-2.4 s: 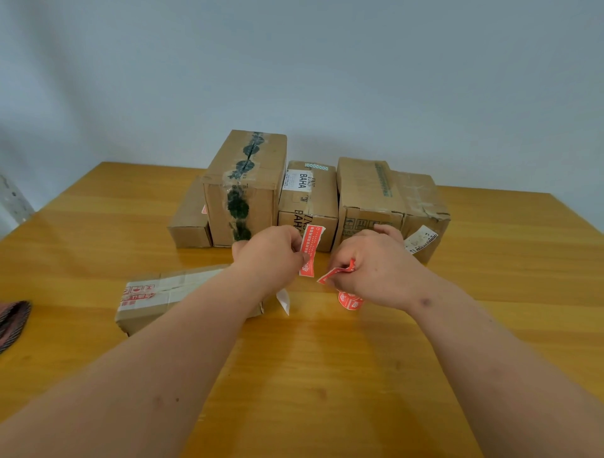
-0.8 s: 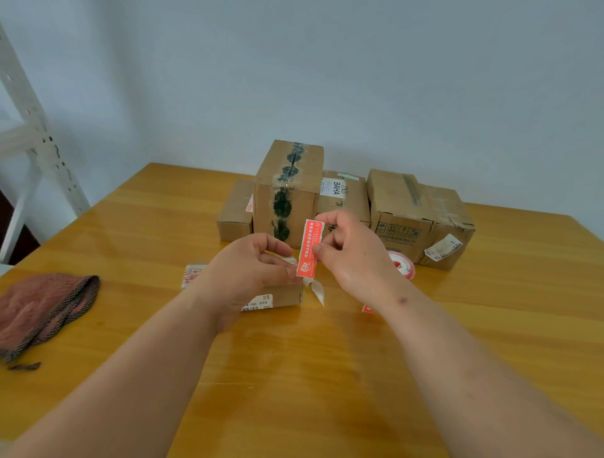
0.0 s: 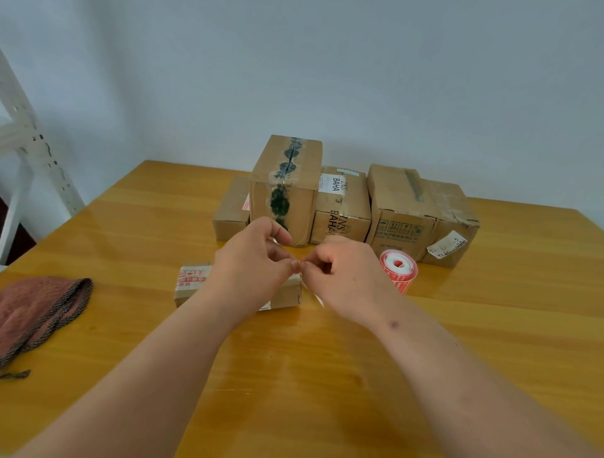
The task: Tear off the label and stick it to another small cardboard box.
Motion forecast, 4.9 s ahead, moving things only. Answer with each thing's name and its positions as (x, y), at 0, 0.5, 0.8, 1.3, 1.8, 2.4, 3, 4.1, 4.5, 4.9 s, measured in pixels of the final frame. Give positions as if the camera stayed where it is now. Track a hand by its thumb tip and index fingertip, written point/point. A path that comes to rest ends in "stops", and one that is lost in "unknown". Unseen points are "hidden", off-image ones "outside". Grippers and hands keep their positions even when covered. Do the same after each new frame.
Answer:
red label sticker: (301, 265) (319, 248) (364, 213) (340, 251) (302, 235) (277, 248) (266, 262) (239, 267) (226, 264) (231, 271)
white label backing paper: hidden (308, 270) (311, 293) (302, 337) stops
left hand: (304, 258)/(292, 239) (292, 269)/(301, 259) (301, 270)/(309, 284) (325, 251)/(333, 246) (300, 234)/(301, 225) (245, 221)/(244, 220) (252, 244)/(251, 253) (223, 265)/(225, 272) (200, 264)/(196, 279) (204, 269)/(200, 279)
right hand: (300, 259)/(302, 271) (352, 233)/(351, 252) (396, 215)/(393, 234) (352, 245)/(362, 262) (309, 254)/(312, 249) (294, 260)/(293, 257) (274, 262)/(276, 261) (260, 249)/(252, 258) (242, 244)/(234, 244) (245, 254)/(242, 239)

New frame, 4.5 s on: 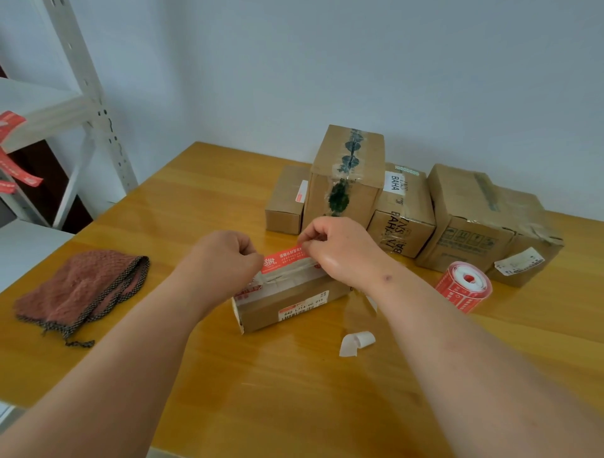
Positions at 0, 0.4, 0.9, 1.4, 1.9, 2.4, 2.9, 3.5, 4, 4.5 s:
red label sticker: (284, 258) (288, 266) (288, 271) (290, 272) (290, 274) (294, 271) (289, 277) (290, 278) (290, 279) (223, 181)
left hand: (258, 255)/(253, 270) (262, 261)/(257, 271) (266, 261)/(261, 269) (272, 263)/(262, 270) (271, 266)/(260, 272) (270, 257)/(264, 256) (287, 267)/(268, 256) (296, 268)/(271, 256) (270, 279)/(274, 256) (253, 270)/(268, 251)
right hand: (302, 240)/(292, 238) (303, 250)/(301, 234) (299, 257)/(298, 241) (300, 259)/(297, 242) (301, 263)/(298, 246) (309, 245)/(312, 242) (292, 268)/(310, 245) (294, 257)/(314, 254) (303, 269)/(310, 246) (316, 255)/(311, 252)

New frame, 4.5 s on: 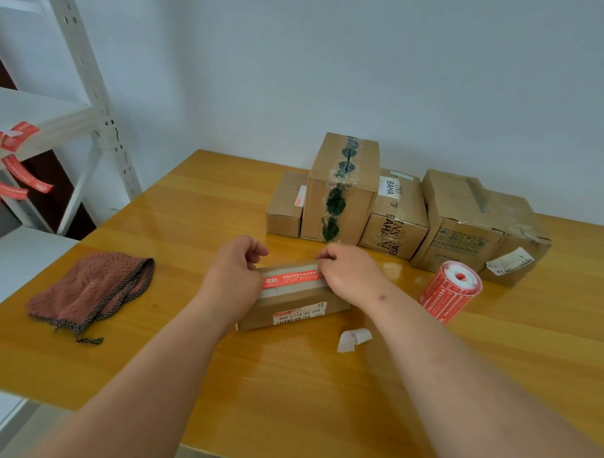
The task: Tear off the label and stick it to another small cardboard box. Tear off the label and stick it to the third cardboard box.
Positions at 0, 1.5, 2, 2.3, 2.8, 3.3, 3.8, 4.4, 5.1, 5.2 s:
small cardboard box with white tape: (291, 297) (230, 234) (235, 194) (218, 204) stops
small plain cardboard box with white sticker: (287, 204) (287, 204) (289, 189) (282, 207) (284, 236) (289, 242) stops
roll of red labels: (451, 291) (451, 291) (451, 291) (451, 291) (451, 291) (439, 304) (433, 304) (424, 307) stops
left hand: (254, 270)/(268, 252) (256, 248)/(236, 224) (256, 230)/(269, 192) (256, 227)/(264, 206) (292, 254)/(296, 244) (419, 290)/(420, 273) (430, 283)/(429, 292) (425, 278)/(430, 290) (424, 271)/(427, 283) (425, 269)/(427, 282)
right hand: (315, 256)/(310, 253) (249, 258)/(260, 221) (276, 246)/(270, 198) (279, 248)/(274, 202) (323, 254)/(319, 236) (447, 295)/(437, 281) (435, 291)/(442, 290) (426, 281)/(422, 282) (423, 278)/(432, 284) (420, 284)/(426, 276)

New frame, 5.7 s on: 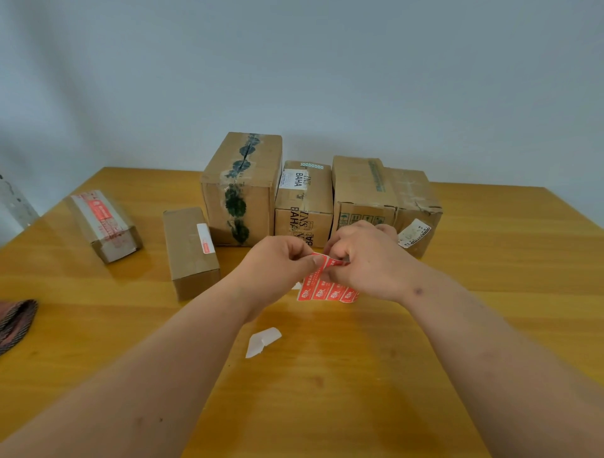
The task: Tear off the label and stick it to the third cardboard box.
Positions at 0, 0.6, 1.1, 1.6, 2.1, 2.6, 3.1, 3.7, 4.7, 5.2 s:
roll of red labels: (332, 285) (333, 286) (337, 288) (340, 288) (342, 289) (343, 291) (344, 292) (343, 290) (342, 298) (342, 298)
red label sticker: hidden hidden (315, 274) (316, 268) (318, 271) (318, 265) (317, 262) (313, 263) (289, 254) (270, 275)
left hand: (323, 254)/(320, 270) (322, 248)/(323, 266) (321, 255)/(320, 269) (323, 247)/(323, 260) (324, 259)/(325, 272) (326, 257)/(323, 267) (320, 262)/(317, 267) (320, 269)/(318, 266) (295, 260)/(296, 253) (277, 282)/(277, 276)
right hand: (315, 270)/(329, 269) (319, 264)/(331, 269) (318, 271)/(330, 272) (312, 272)/(329, 270) (313, 276)/(327, 275) (311, 278)/(326, 274) (321, 271)/(333, 272) (325, 273)/(334, 273) (305, 234)/(308, 242) (286, 241)/(285, 259)

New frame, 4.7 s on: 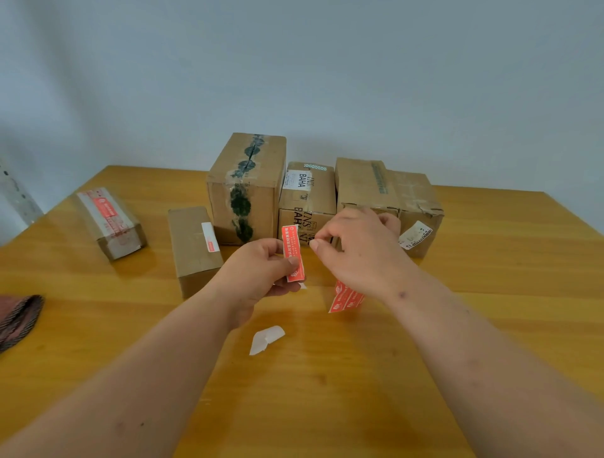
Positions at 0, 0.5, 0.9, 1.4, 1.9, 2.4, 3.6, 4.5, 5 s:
red label sticker: (293, 253) (275, 273) (266, 283) (253, 284) (255, 269) (221, 232) (219, 239) (194, 231) (213, 225)
white label backing paper: hidden hidden hidden hidden hidden (262, 252) (291, 285) stops
left hand: (299, 259)/(300, 252) (282, 280)/(281, 275) (272, 250)/(270, 254) (265, 251)/(267, 258) (262, 250)/(262, 262) (198, 226)/(203, 223) (206, 240)/(209, 243) (177, 233)/(185, 227) (195, 259)/(186, 237)
right hand: (310, 234)/(312, 242) (291, 240)/(290, 258) (276, 240)/(271, 257) (269, 247)/(258, 259) (263, 253)/(259, 266) (295, 245)/(297, 260) (243, 240)/(231, 238) (203, 221)/(200, 219) (207, 239)/(212, 217)

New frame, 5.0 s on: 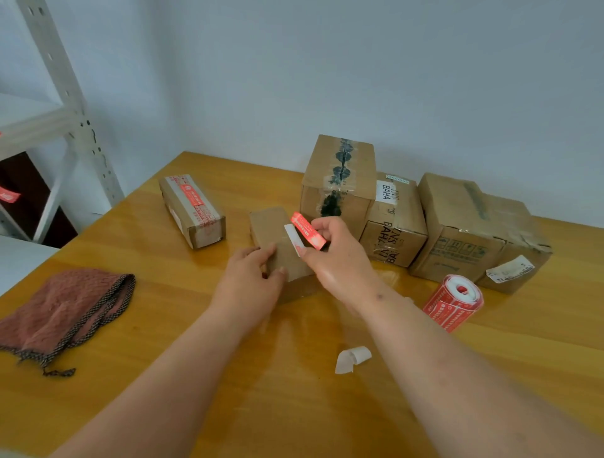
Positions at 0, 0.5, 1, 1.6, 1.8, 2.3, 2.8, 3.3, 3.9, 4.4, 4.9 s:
small plain cardboard box with white sticker: (285, 253) (308, 285) (324, 302) (314, 309) stops
red label sticker: (308, 230) (326, 245) (328, 253) (306, 277) (304, 276) (303, 278) (303, 279) (304, 280) (311, 283) stops
left hand: (284, 263)/(272, 237) (305, 288)/(296, 242) (315, 301)/(308, 263) (286, 258)/(291, 264) (276, 258)/(289, 259) (288, 258)/(290, 260) (291, 264)/(292, 259) (290, 266)/(291, 260) (309, 264)/(288, 256) (297, 267)/(289, 253) (280, 261)/(283, 247)
right hand: (302, 245)/(307, 222) (314, 272)/(322, 234) (348, 245)/(341, 237) (323, 262)/(315, 256) (320, 260)/(313, 254) (320, 262)/(312, 256) (315, 264)/(313, 258) (314, 268)/(321, 262) (316, 265)/(335, 248) (332, 275)/(332, 254) (339, 262)/(331, 260)

